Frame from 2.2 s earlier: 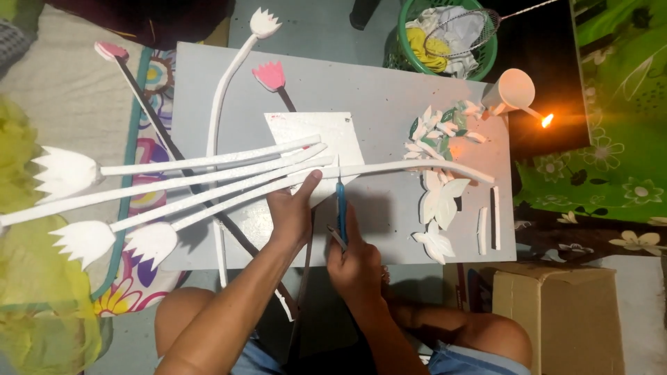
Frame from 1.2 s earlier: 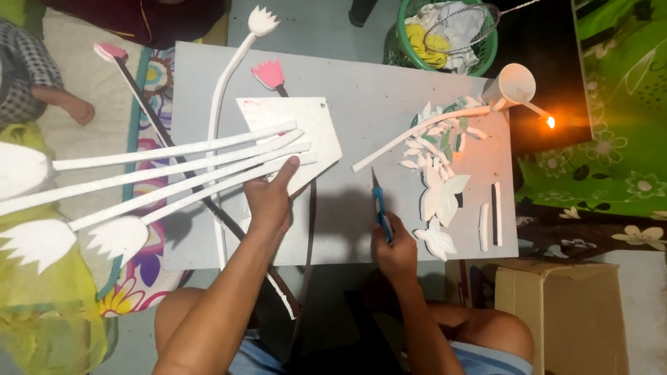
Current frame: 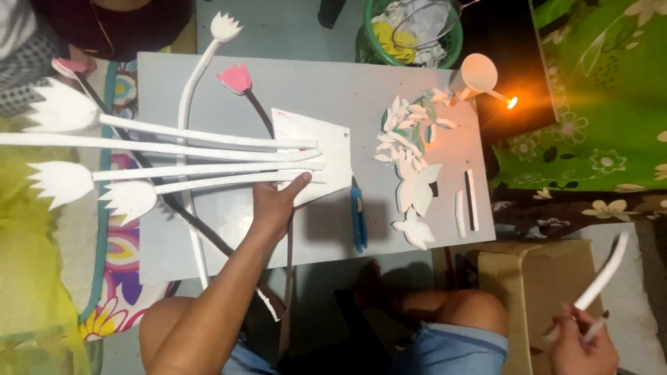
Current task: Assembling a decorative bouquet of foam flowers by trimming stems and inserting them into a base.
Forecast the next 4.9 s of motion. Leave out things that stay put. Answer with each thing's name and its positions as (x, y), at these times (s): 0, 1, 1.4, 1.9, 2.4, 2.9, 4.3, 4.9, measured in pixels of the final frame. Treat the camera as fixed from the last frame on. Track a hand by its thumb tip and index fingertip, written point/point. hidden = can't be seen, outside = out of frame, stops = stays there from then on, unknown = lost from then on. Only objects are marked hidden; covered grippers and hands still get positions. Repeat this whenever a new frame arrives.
foam flower bouquet with red pot base: (292, 159) (308, 165) (302, 157) (297, 154) (310, 158) (312, 158) (319, 160) (318, 159)
thin glue stick: (594, 329) (339, 219) (335, 211) (344, 200) (348, 196) hidden (511, 122) (462, 172)
left hand: (305, 178)/(303, 179) (326, 184)/(312, 189) (298, 170)/(269, 161) (284, 166)/(244, 169) (308, 180)/(309, 166) (317, 189)/(310, 166) (319, 192)/(314, 168) (315, 180)/(312, 169)
right hand: (566, 319)/(569, 311) (331, 215)/(326, 194) (323, 208)/(319, 187) (328, 197)/(333, 181) (331, 192)/(336, 184) (383, 167)/(376, 164) (509, 138)/(507, 137) (468, 156)/(464, 147)

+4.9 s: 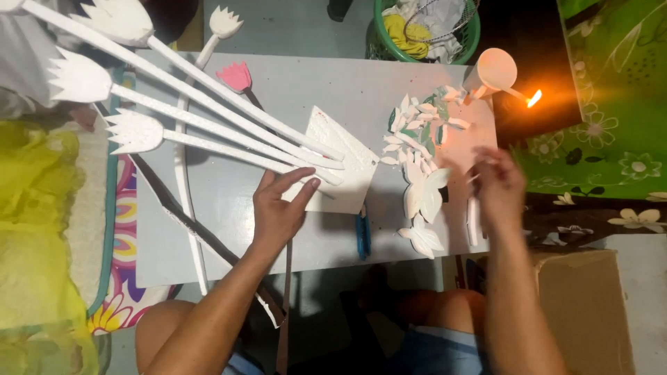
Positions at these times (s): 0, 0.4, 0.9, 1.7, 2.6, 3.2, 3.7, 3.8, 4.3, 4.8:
foam flower bouquet with red pot base: (319, 162) (327, 166) (329, 168) (323, 166) (325, 169) stops
thin glue stick: (474, 177) (368, 203) (360, 201) (350, 211) (351, 213) (355, 213) (359, 216) stops
left hand: (316, 184)/(313, 173) (321, 191)/(320, 178) (326, 202)/(328, 185) (323, 196)/(324, 183) (329, 199)/(328, 185) (332, 202)/(328, 184) (332, 201)/(330, 188) (331, 201)/(330, 188) (333, 206)/(328, 190) (333, 204)/(326, 192)
right hand: (481, 160)/(477, 150) (349, 208)/(354, 197) (344, 207)/(348, 200) (359, 220)/(352, 208) (356, 217)/(351, 211) (359, 212)/(356, 208) (361, 216)/(359, 212) stops

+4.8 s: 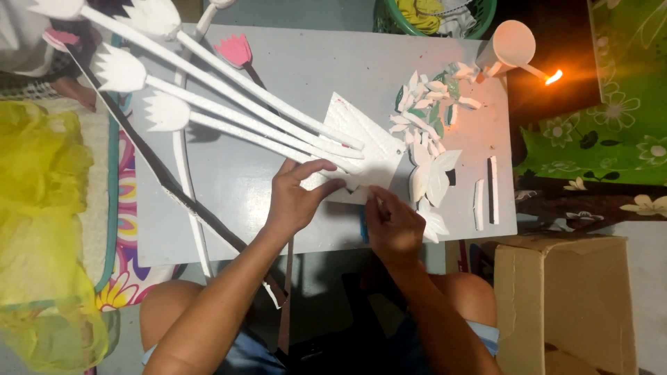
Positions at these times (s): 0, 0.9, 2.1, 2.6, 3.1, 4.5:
foam flower bouquet with red pot base: (338, 149) (334, 154) (350, 153) (358, 169) (361, 174) (343, 172)
thin glue stick: (373, 198) (351, 210) hidden hidden (424, 165) (418, 173)
left hand: (341, 185)/(334, 172) (337, 181)/(334, 168) (340, 183)/(327, 163) (341, 203)/(332, 180) (343, 206)/(336, 181) (334, 207)/(325, 183)
right hand: (374, 193)/(372, 189) (344, 199)/(349, 183) (369, 188)/(369, 183) (427, 159)/(410, 168) (398, 182)/(395, 163) (432, 157)/(402, 145)

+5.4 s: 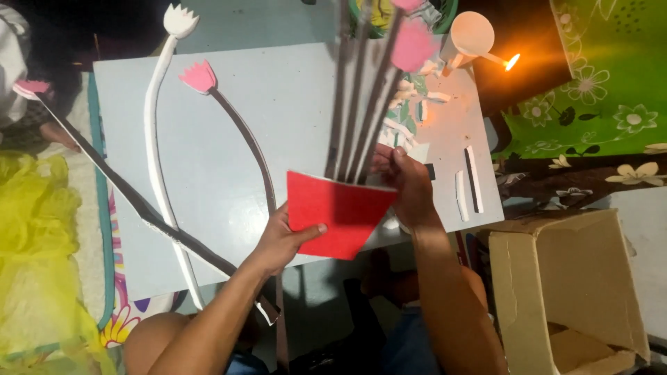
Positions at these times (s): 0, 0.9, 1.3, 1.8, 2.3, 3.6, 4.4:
foam flower bouquet with red pot base: (342, 198) (349, 208) (349, 208) (344, 205) (342, 212) (324, 227) (320, 222)
left hand: (327, 230)/(319, 204) (332, 238)/(327, 214) (332, 237)/(327, 213) (329, 236)/(322, 211) (321, 228)/(318, 204) (310, 219)/(301, 183) (304, 213)/(298, 180)
right hand: (403, 149)/(376, 148) (390, 154)/(379, 158) (389, 156)/(379, 158) (383, 161)/(371, 157) (369, 174)/(362, 173) (345, 198)/(339, 197) (342, 203)/(339, 187)

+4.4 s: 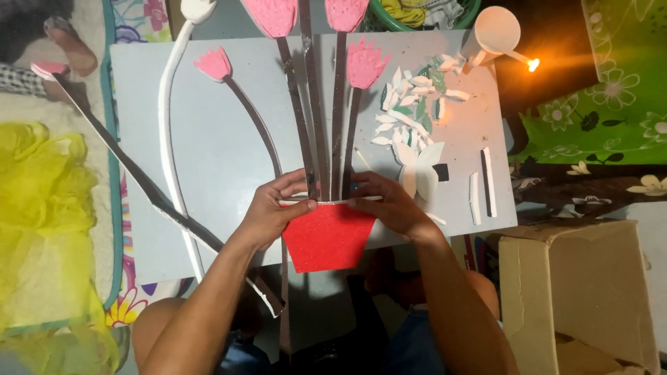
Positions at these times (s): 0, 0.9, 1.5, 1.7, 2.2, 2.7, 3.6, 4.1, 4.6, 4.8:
foam flower bouquet with red pot base: (329, 216) (344, 194) (353, 188) (354, 189) (352, 191) (348, 194) (345, 201) (345, 198) (343, 196) (331, 182)
pink foam flower with curved brown stem: (276, 165) (304, 160) (320, 158) (323, 159) (322, 160) (317, 164) (307, 173) (310, 172) (306, 169) (295, 153)
left hand: (314, 206)/(310, 172) (308, 191)/(300, 187) (318, 200)/(324, 191) (320, 204)/(325, 194) (311, 205)/(321, 195) (298, 194)/(312, 184) (324, 213)/(317, 178) (325, 216)/(318, 184) (322, 209)/(316, 178) (310, 187)/(303, 166)
right hand: (354, 198)/(350, 181) (368, 187)/(369, 161) (382, 179)/(379, 154) (384, 180)/(380, 154) (383, 182)/(380, 156) (378, 188)/(375, 162) (370, 195)/(366, 165) (373, 193)/(370, 166) (370, 189)/(367, 162) (373, 171)/(358, 157)

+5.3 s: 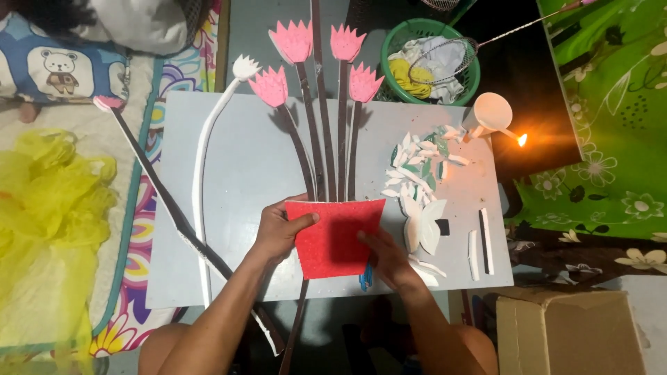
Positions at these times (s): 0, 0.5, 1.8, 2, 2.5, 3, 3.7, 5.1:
foam flower bouquet with red pot base: (336, 217) (331, 215) (335, 213) (332, 213) (289, 227) (262, 232) (255, 237) (264, 246)
blue utility knife: (366, 277) (366, 277) (366, 277) (366, 277) (366, 277) (362, 245) (346, 300) (305, 326)
pink foam flower with curved brown stem: (311, 187) (305, 185) (305, 184) (304, 183) (307, 253) (291, 243) (289, 248) (285, 202)
left hand: (318, 218)/(310, 198) (312, 212)/(306, 197) (310, 210)/(308, 196) (304, 209)/(306, 197) (280, 216)/(303, 186) (273, 199)/(297, 181) (247, 204)/(281, 181) (257, 204)/(290, 186)
right hand: (358, 230)/(362, 223) (359, 239)/(344, 242) (387, 271)/(350, 253) (393, 227)/(364, 243) (422, 217)/(410, 216) (355, 253)/(371, 258) (337, 300)/(333, 281) (301, 324)/(315, 274)

